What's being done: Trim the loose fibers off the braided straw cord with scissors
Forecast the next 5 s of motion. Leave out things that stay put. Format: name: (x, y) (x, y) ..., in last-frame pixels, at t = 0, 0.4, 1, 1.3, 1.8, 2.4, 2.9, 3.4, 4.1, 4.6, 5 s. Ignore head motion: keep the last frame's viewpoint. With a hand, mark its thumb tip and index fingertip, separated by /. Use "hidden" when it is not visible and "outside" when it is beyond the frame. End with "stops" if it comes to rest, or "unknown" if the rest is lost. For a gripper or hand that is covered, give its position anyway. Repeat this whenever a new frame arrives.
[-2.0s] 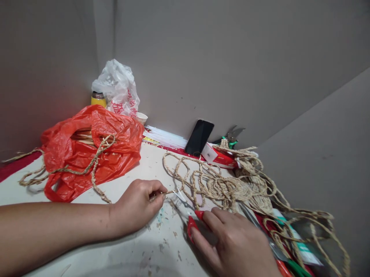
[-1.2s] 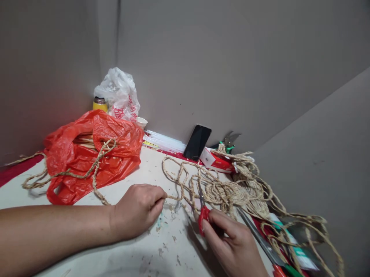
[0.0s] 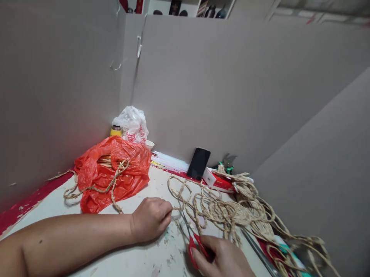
small red-handled scissors: hidden hidden (205, 223) (208, 219) (212, 220) (207, 226) (217, 226) (232, 220) (222, 221) (195, 234) (194, 235)
braided straw cord: (175, 209) (176, 212) (179, 214) (181, 218) (187, 229) (186, 228) (185, 228) (190, 216) (188, 218) (180, 209) (182, 210)
left hand: (168, 214)/(170, 216) (169, 217)/(169, 217) (172, 217)/(177, 218) (174, 223)/(177, 221) (180, 238)/(184, 237) (189, 231)/(183, 237) (183, 210)/(176, 217) (177, 223)/(185, 217) (182, 219)/(187, 220) (178, 212)/(181, 210) (177, 215)/(181, 211)

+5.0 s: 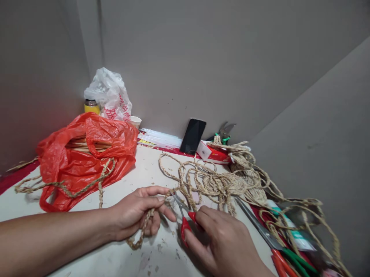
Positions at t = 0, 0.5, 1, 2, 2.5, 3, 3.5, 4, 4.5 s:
small red-handled scissors: (186, 216) (184, 219) (185, 217) (186, 215) (181, 219) (193, 212) (214, 199) (239, 201) (259, 187)
braided straw cord: (171, 192) (168, 196) (168, 195) (169, 196) (166, 193) (171, 199) (182, 219) (187, 221) (195, 215)
left hand: (165, 199)/(170, 194) (168, 203)/(173, 195) (168, 204)/(172, 194) (169, 204)/(173, 194) (166, 200)/(168, 189) (169, 207)/(171, 198) (179, 225)/(180, 224) (180, 231)/(172, 229) (186, 226)/(178, 223)
right hand: (187, 227)/(200, 235) (187, 227)/(196, 240) (189, 224)/(197, 240) (188, 222)/(197, 234) (184, 227)/(192, 232) (188, 214)/(193, 235) (218, 202)/(201, 208) (244, 201)/(228, 212) (262, 186)/(258, 191)

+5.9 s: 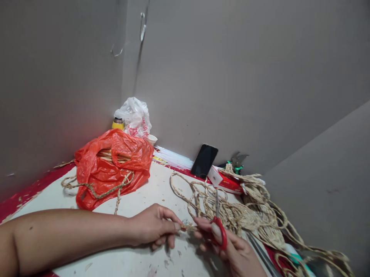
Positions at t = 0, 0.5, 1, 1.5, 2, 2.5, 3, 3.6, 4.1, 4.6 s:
small red-handled scissors: (218, 224) (222, 222) (197, 236) (197, 232) (196, 232) (193, 235) (211, 225) (202, 232) (205, 227) (198, 233)
braided straw cord: (188, 227) (188, 227) (178, 204) (180, 204) (180, 209) (179, 212) (188, 217) (185, 214) (185, 213) (184, 232)
left hand: (182, 227)/(183, 230) (180, 234)/(188, 235) (172, 211)/(185, 206) (174, 214)/(184, 205) (176, 219)/(184, 208) (176, 221)/(183, 209) (181, 226)/(191, 221) (180, 225)/(187, 211) (181, 224)/(188, 209) (188, 253)/(190, 218)
right hand: (209, 225)/(196, 225) (215, 225)/(201, 224) (199, 243)/(206, 251) (200, 240)/(206, 241) (199, 240)/(204, 243) (196, 243)/(204, 255) (203, 228)/(202, 242) (202, 242)/(211, 257) (205, 233)/(214, 258) (187, 236)/(188, 247)

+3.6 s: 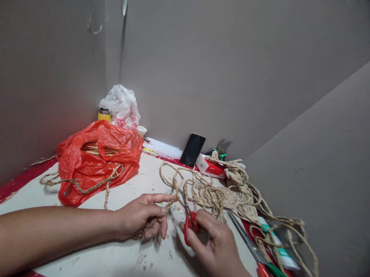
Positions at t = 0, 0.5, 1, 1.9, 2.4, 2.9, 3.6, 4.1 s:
small red-handled scissors: (188, 215) (191, 211) (184, 217) (356, 214) (289, 204) (223, 212) (209, 205) (204, 203)
braided straw cord: (172, 201) (172, 201) (172, 218) (213, 169) (182, 128) (172, 213) (190, 215) (190, 216)
left hand: (167, 212)/(175, 198) (168, 211)/(175, 197) (175, 237)/(178, 204) (139, 148)/(142, 154) (84, 42)/(76, 56) unknown
right hand: (188, 225)/(196, 237) (190, 217)/(199, 237) (174, 222)/(174, 232) (322, 197)/(345, 210) (271, 195)/(278, 201) (212, 213)/(207, 214) (199, 204)/(196, 210) (194, 203)/(195, 210)

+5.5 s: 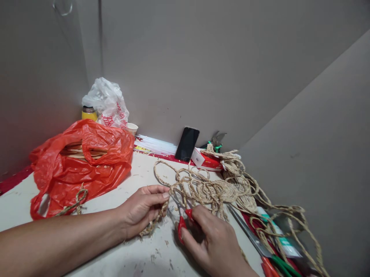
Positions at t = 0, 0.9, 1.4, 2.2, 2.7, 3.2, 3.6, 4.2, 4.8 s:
small red-handled scissors: (183, 215) (182, 221) (182, 220) (192, 216) (181, 220) (180, 222) (179, 223) (173, 213) (179, 221)
braided straw cord: (170, 192) (169, 207) (168, 208) (168, 207) (170, 199) (165, 197) (164, 197) (157, 198) (162, 200)
left hand: (174, 197)/(170, 193) (174, 202)/(169, 199) (175, 202)/(169, 198) (172, 200)/(167, 196) (181, 208)/(178, 201) (181, 204)/(177, 212) (181, 203)/(177, 212) (173, 195)/(166, 205) (181, 207)/(173, 212)
right hand: (185, 224)/(193, 230) (183, 228)/(193, 242) (183, 228)/(193, 241) (192, 221)/(203, 243) (181, 229)/(190, 243) (177, 232)/(184, 243) (174, 230)/(182, 243) (189, 217)/(191, 225) (175, 226)/(185, 236)

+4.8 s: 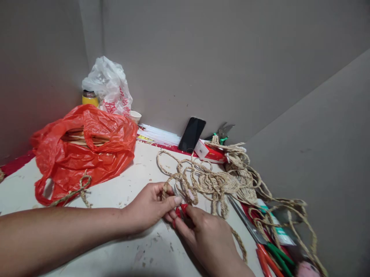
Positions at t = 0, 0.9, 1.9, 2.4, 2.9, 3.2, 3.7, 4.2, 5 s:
small red-handled scissors: (180, 209) (218, 197) (254, 188) (260, 184) (273, 186) (257, 182) (279, 197) (249, 221) (213, 194)
braided straw cord: (165, 189) (186, 205) (205, 211) (203, 211) (203, 213) (187, 199) (180, 185) (176, 189) (179, 194)
left hand: (186, 196)/(176, 200) (177, 219)/(178, 207) (198, 215)/(197, 229) (192, 221)/(196, 224) (183, 222)/(192, 219) (178, 207)/(183, 201) (174, 188)/(167, 192) (174, 188)/(169, 184) (178, 194)/(174, 193)
right hand: (177, 213)/(186, 222) (203, 197)/(197, 197) (258, 182)/(241, 188) (259, 178)/(243, 184) (270, 182)/(251, 184) (252, 177)/(244, 180) (273, 183)/(260, 187) (229, 214)/(222, 211) (207, 195)/(194, 190)

